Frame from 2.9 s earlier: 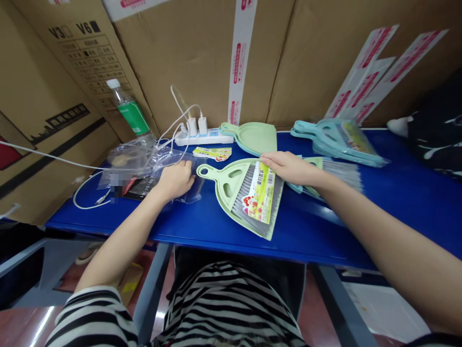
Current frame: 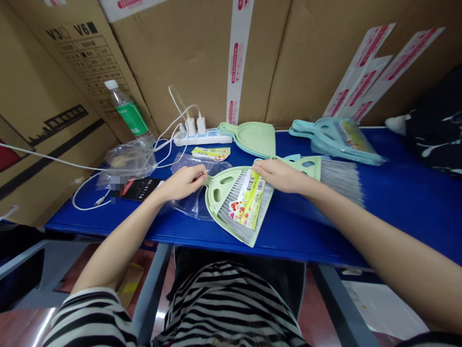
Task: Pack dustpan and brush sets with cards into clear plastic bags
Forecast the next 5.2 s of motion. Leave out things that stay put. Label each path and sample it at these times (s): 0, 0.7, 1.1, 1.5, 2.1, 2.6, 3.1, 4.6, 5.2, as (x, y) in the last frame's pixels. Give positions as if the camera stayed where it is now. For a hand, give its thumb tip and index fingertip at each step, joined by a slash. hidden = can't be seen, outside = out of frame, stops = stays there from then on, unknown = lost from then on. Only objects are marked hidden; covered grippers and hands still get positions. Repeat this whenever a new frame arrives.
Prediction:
green dustpan and brush set: (238, 199) (236, 197) (238, 194) (237, 195) (235, 197) (230, 193) (222, 185) (218, 185) (216, 188)
clear plastic bag: (189, 196) (189, 186) (190, 184) (196, 186) (199, 190) (202, 191) (208, 189) (219, 190) (222, 196)
yellow printed card: (248, 199) (248, 196) (250, 194) (250, 196) (248, 198) (243, 193) (238, 185) (231, 183) (227, 189)
left hand: (206, 177)/(201, 185) (169, 161)/(172, 158) (170, 166)/(176, 160) (183, 171)/(188, 163) (194, 176)/(190, 168) (185, 174)/(190, 168) (178, 173)/(185, 165) (175, 167)/(178, 161) (177, 164)/(175, 159)
right hand: (249, 167)/(255, 178) (250, 165)/(254, 176) (252, 163)/(256, 174) (251, 165)/(257, 173) (248, 166)/(254, 173) (248, 165)/(246, 162) (246, 173)/(243, 160) (247, 178)/(242, 157) (253, 192)/(247, 173)

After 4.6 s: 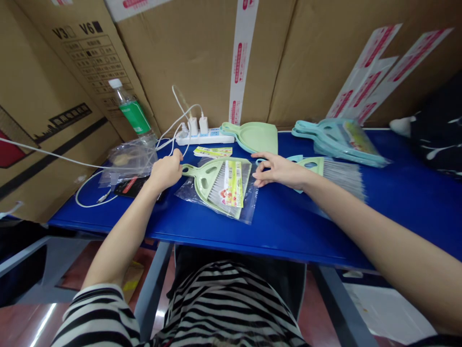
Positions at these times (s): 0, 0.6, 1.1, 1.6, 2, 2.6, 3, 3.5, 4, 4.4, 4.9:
green dustpan and brush set: (219, 184) (217, 187) (219, 188) (219, 188) (219, 188) (219, 188) (219, 187) (220, 186) (222, 187) (226, 187) (229, 184)
clear plastic bag: (220, 190) (224, 196) (224, 197) (223, 197) (223, 197) (223, 197) (226, 197) (227, 197) (228, 197) (231, 196) (231, 194)
yellow printed card: (232, 183) (228, 189) (229, 190) (228, 189) (225, 191) (223, 190) (223, 190) (223, 189) (224, 191) (227, 192) (228, 191)
left hand: (177, 166)/(180, 160) (179, 163)/(177, 158) (179, 164)/(178, 161) (180, 165)/(179, 162) (180, 165)/(179, 163) (180, 164)/(180, 163) (184, 164)/(185, 163) (206, 180)/(201, 183) (200, 175)/(203, 176) (200, 172)/(209, 174) (214, 188)/(212, 188)
right hand: (249, 178)/(244, 157) (255, 192)/(249, 173) (249, 192)/(240, 194) (244, 201)/(229, 191) (237, 202)/(225, 190) (241, 199)/(232, 195) (253, 176)/(244, 176) (256, 176)/(251, 182) (263, 188)/(264, 193) (258, 188)/(264, 190) (259, 199)/(264, 197)

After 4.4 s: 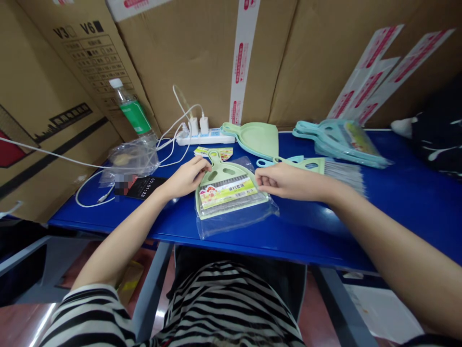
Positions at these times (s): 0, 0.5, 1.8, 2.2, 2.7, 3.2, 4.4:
left hand: (200, 172)/(209, 175) (214, 188)/(213, 188) (211, 207)/(207, 204) (212, 205)/(207, 210) (218, 207)/(212, 206) (221, 205)/(217, 205) (215, 206)/(214, 212)
right hand: (259, 188)/(264, 190) (259, 200)/(264, 198) (259, 204)/(265, 203) (261, 203)/(265, 208) (254, 205)/(263, 204) (251, 199)/(259, 206) (266, 206)/(259, 211)

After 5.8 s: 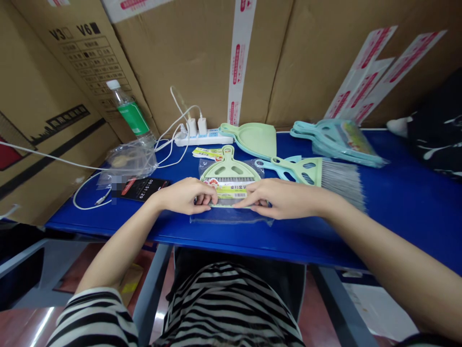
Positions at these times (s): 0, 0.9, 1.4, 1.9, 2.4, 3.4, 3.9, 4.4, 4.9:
left hand: (209, 208)/(213, 211) (201, 206)/(207, 214) (188, 205)/(209, 212) (209, 210)/(203, 211) (212, 207)/(206, 207) (213, 197)/(209, 203) (210, 196)/(210, 200) (204, 192)/(212, 189) (200, 189)/(206, 188)
right hand: (253, 207)/(231, 216) (254, 206)/(236, 215) (262, 203)/(240, 213) (264, 221)/(242, 212) (254, 205)/(254, 213) (249, 196)/(241, 198) (257, 190)/(241, 189) (254, 192)/(246, 192) (255, 192)/(247, 191)

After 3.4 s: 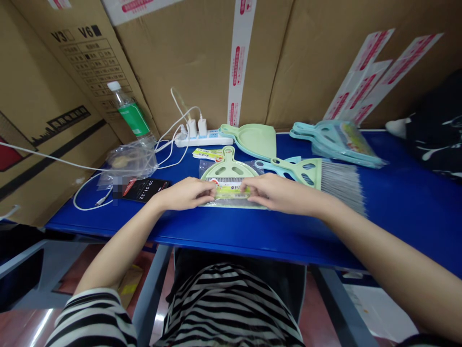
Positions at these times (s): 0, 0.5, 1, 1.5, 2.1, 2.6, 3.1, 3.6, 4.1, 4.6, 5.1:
left hand: (213, 198)/(209, 203) (210, 197)/(210, 201) (204, 192)/(212, 190) (200, 190)/(206, 188) (202, 190)/(211, 197) (206, 192)/(228, 193) stops
right hand: (249, 197)/(241, 198) (256, 191)/(241, 190) (254, 193)/(246, 192) (255, 193)/(247, 192) (255, 193)/(248, 192) (254, 191)/(247, 191) (253, 193)/(247, 193) (253, 197)/(260, 201) (256, 196)/(273, 197) (259, 196)/(274, 197) (261, 191)/(273, 195)

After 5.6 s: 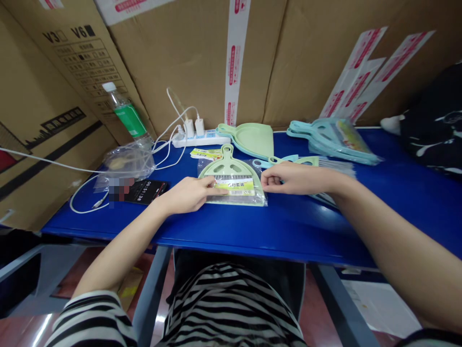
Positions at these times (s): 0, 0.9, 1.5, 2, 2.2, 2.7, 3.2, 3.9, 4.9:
left hand: (202, 193)/(227, 191) (202, 193)/(227, 191) (202, 193)/(227, 192) (203, 193)/(225, 193) (205, 193)/(225, 193) (201, 193)/(223, 192) (192, 186)/(210, 192) (184, 184)/(199, 192) (200, 187)/(210, 191)
right hand: (262, 190)/(269, 193) (261, 188)/(252, 188) (258, 184)/(240, 189) (249, 192)/(231, 197) (249, 190)/(230, 197) (259, 188)/(242, 199) (271, 184)/(253, 196) (267, 184)/(255, 197) (247, 188)/(242, 196)

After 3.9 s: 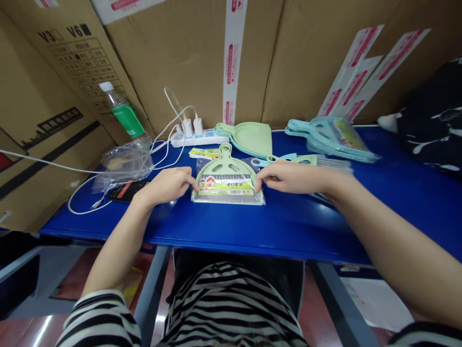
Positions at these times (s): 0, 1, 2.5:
left hand: (183, 183)/(198, 192) (199, 187)/(209, 191) (192, 185)/(195, 194)
right hand: (266, 183)/(254, 196) (245, 187)/(240, 196) (258, 185)/(261, 195)

